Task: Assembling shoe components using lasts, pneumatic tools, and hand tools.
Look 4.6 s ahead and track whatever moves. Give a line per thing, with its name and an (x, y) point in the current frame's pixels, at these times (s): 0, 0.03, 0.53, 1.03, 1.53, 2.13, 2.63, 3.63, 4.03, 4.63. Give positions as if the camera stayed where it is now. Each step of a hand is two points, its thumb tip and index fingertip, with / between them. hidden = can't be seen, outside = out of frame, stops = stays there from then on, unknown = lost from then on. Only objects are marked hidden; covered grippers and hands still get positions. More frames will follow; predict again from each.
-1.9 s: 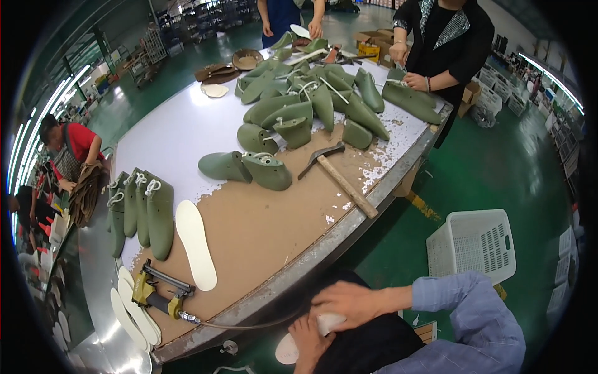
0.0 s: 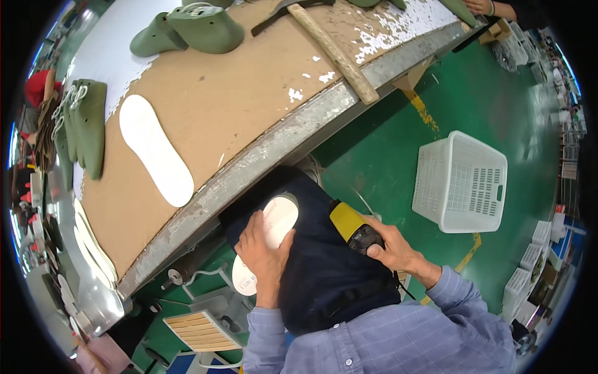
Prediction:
yellow pneumatic staple gun: (353, 227) (353, 227) (335, 243) (313, 243) (283, 286) (314, 282) (324, 254) (318, 279) stops
white insole: (268, 238) (268, 238) (272, 239) (273, 238) (275, 234) (268, 232) (146, 328) hidden hidden hidden
olive green shoe last: (288, 197) (288, 196) (292, 195) hidden hidden hidden (112, 308) (92, 300) stops
white insole: (155, 150) (155, 150) (155, 150) (155, 150) (155, 150) (155, 150) (155, 150) (163, 133) (162, 180) (135, 143)
blue-green hinged shoe last: (185, 31) (185, 31) (185, 31) (185, 31) (185, 31) (185, 31) (185, 31) (185, 31) (180, 34) (184, 143)
left hand: (292, 232)/(262, 212) (290, 233)/(260, 213) (292, 230)/(262, 211) (295, 230)/(265, 209) (282, 275)/(250, 264) (286, 264)/(246, 249) (121, 320)/(107, 303) (140, 203)/(114, 193) (194, 182)/(166, 162) (204, 157)/(174, 117)
right hand: (367, 251)/(359, 217) (367, 251)/(358, 215) (348, 277)/(342, 219) (327, 273)/(322, 226) (307, 305)/(292, 265) (339, 297)/(323, 256) (339, 263)/(328, 236) (173, 179)/(165, 140) (184, 40)/(191, 16) (238, 132)/(236, 90)

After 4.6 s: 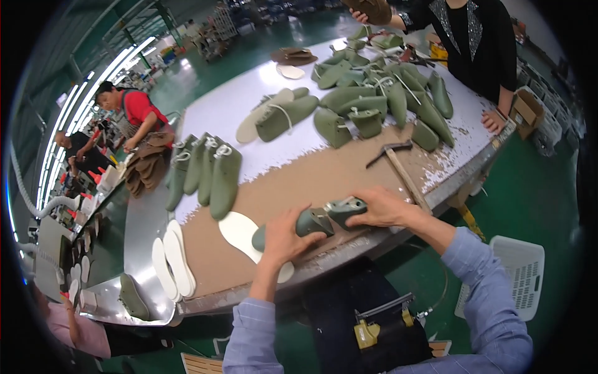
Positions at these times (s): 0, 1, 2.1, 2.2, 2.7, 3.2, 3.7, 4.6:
blue-green hinged shoe last: (313, 223) (317, 230) (281, 236) (273, 233) (264, 247) (262, 220) (260, 250) (269, 247)
left hand: (324, 236)/(308, 205) (336, 234)/(330, 213) (268, 224)/(267, 223) (278, 230)/(267, 230) (250, 234)/(264, 233) (246, 220)/(255, 218) (252, 240)/(236, 220) (267, 256)/(239, 236)
right hand: (351, 226)/(351, 200) (349, 209)/(351, 203) (273, 220)/(273, 229) (285, 226)/(283, 235) (265, 232)/(276, 227) (269, 234)/(273, 231) (424, 223)/(422, 221) (418, 220)/(413, 224)

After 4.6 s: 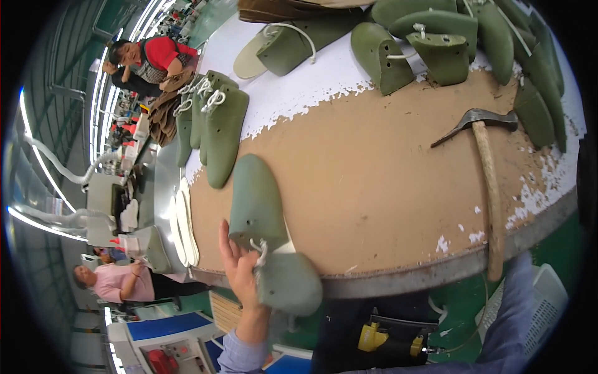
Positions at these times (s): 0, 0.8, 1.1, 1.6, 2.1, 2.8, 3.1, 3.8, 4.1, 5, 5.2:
white insole: (286, 243) (286, 243) (286, 243) (286, 243) (286, 243) (286, 243) (286, 243) (286, 243) (286, 243) (253, 223) (252, 226)
blue-green hinged shoe last: (267, 234) (284, 241) (273, 244) (280, 239) (272, 246) (266, 242) (281, 234) (280, 232) (281, 232) (265, 269) (262, 271)
wooden-handled hammer: (490, 187) (490, 187) (490, 187) (490, 187) (490, 187) (490, 187) (503, 156) (320, 242) (379, 152) (388, 168) (388, 168)
left hand: (255, 255)/(229, 219) (286, 258)/(277, 203) (297, 255)/(292, 223) (292, 250)/(283, 223) (294, 252)/(281, 224) (289, 245)/(278, 219) (291, 245)/(278, 219) (291, 241)/(277, 216) (293, 250)/(282, 217) (268, 280)/(269, 283) (267, 283)/(269, 286)
right hand: (485, 209)/(478, 210) (328, 255)/(328, 229) (300, 235)/(304, 239) (308, 217)/(329, 213) (277, 235)/(276, 222) (285, 249)/(267, 198) (513, 207)/(514, 162) (346, 295)/(331, 267) (402, 199)/(386, 169) (293, 231)/(300, 216) (297, 237)/(304, 223)

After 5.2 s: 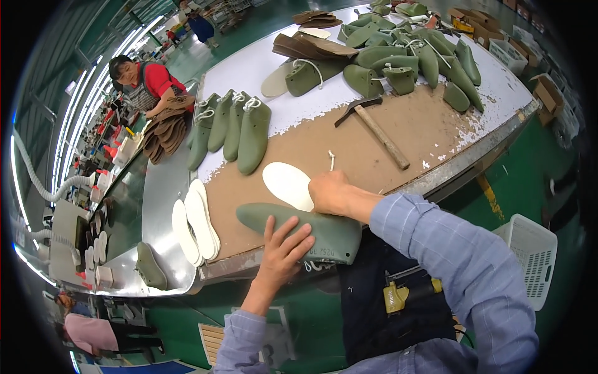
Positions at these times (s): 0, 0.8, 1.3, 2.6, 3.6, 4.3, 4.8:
yellow pneumatic staple gun: (402, 294) (402, 294) (402, 294) (419, 283) (369, 305) (399, 296) (441, 141)
white insole: (293, 188) (291, 224) (359, 280) (377, 271) (371, 273) (373, 270) (383, 266)
blue-green hinged shoe last: (301, 232) (308, 255) (365, 265) (379, 256) (336, 274) (341, 277) hidden
left hand: (302, 250)/(314, 239) (325, 285)/(331, 279) (394, 282)/(377, 249) (396, 277)/(394, 247) (357, 297)/(345, 270) (367, 292)/(346, 262) (365, 287)/(350, 261)
right hand: (321, 205)/(321, 198) (329, 270)/(307, 235) (393, 278)/(381, 271) (417, 308)/(423, 274) (375, 328)/(377, 294) (408, 329)/(408, 274) (439, 167)/(449, 135)

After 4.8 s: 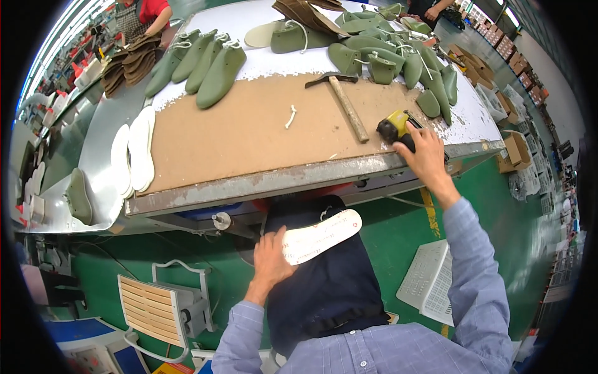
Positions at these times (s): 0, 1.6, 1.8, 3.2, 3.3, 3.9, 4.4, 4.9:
yellow pneumatic staple gun: (400, 129) hidden hidden (404, 144) stops
blue-green hinged shoe last: hidden (71, 167) (82, 169) (55, 186) stops
stack of brown shoe uppers: (308, 14) (308, 14) (308, 14) (308, 14) (308, 14) (282, 7) (214, 71) (181, 112)
olive green shoe last with cord loop: (301, 37) (301, 37) (301, 37) (301, 37) (301, 37) (301, 37) (301, 37) (298, 59)
left hand: (292, 260)/(281, 228) (95, 187)/(86, 197) (104, 205)/(91, 214) (208, 74)/(205, 66) (231, 58)/(227, 53) (231, 49)/(251, 60) (243, 98)/(243, 99) (133, 140)/(141, 117)
right hand: (392, 151)/(409, 127) (145, 169)/(144, 151) (189, 153)/(180, 141) (183, 144)/(183, 137) (237, 86)/(241, 81) (278, 29)/(281, 20) (295, 65)/(291, 59) (273, 58)/(279, 57)

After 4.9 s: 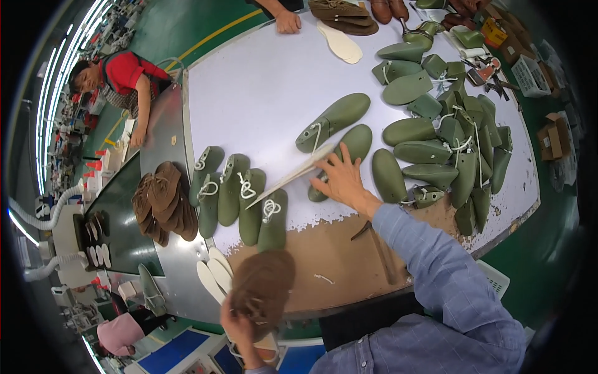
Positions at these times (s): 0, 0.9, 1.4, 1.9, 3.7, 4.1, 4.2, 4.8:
stack of brown shoe uppers: (262, 290) (254, 235) (220, 200) (291, 291) stops
olive green shoe last with cord loop: (342, 161) (333, 218) (317, 230) (361, 262) (409, 304) (354, 321) (334, 329) hidden
white insole with red print: (294, 174) (294, 174) (294, 174) (294, 174) (315, 238) (373, 339) (353, 337) (341, 334)
white insole with red print: hidden (290, 190) (290, 190) (290, 190) (308, 224) (314, 235) stops
left hand: (237, 310)/(230, 293) (258, 267)/(244, 257) (224, 231)/(213, 218) (272, 277)/(260, 257) (324, 244)/(313, 223) (344, 339)/(338, 312) (329, 340)/(335, 315) (357, 331)/(347, 321)
right hand: (316, 184)/(320, 167) (344, 263)/(354, 231) (329, 264)/(335, 235) (362, 286)/(372, 260) (401, 338)/(399, 315) (358, 349)/(371, 331) (349, 355)/(356, 338) (360, 318)/(353, 314)

